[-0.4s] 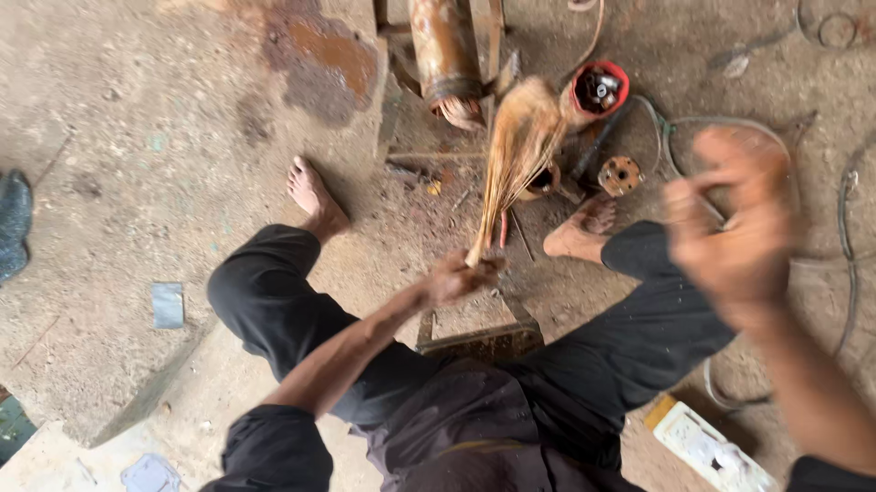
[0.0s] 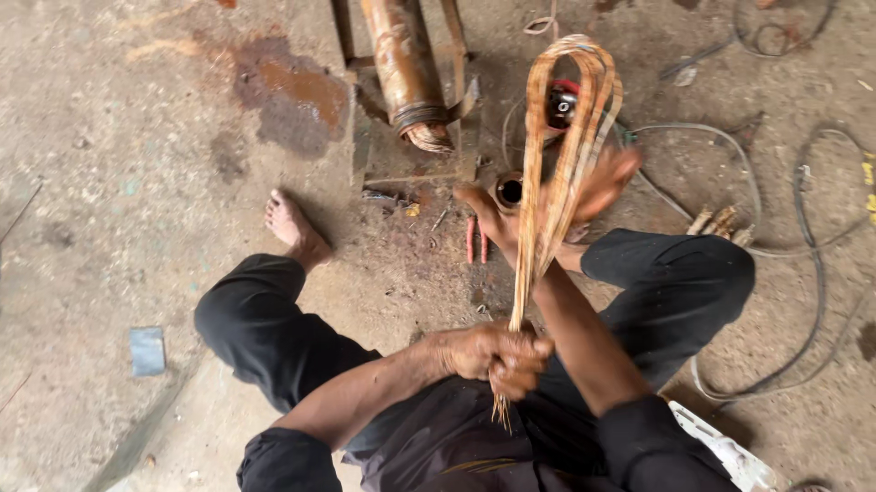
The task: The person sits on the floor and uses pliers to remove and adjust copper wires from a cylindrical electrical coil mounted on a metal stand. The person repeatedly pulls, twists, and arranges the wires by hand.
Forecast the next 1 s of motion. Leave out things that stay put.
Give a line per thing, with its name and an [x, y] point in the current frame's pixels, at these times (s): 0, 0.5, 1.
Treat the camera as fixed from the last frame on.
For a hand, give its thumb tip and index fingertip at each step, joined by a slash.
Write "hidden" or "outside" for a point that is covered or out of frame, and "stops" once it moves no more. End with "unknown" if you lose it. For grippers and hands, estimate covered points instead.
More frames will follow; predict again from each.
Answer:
bundle of copper wire: [558, 178] [557, 255] [463, 308]
left hand: [541, 339]/[502, 352] [463, 321]/[469, 312] [402, 209]/[387, 207]
right hand: [479, 205]/[483, 177] [556, 196]/[573, 151] [547, 380]/[541, 379]

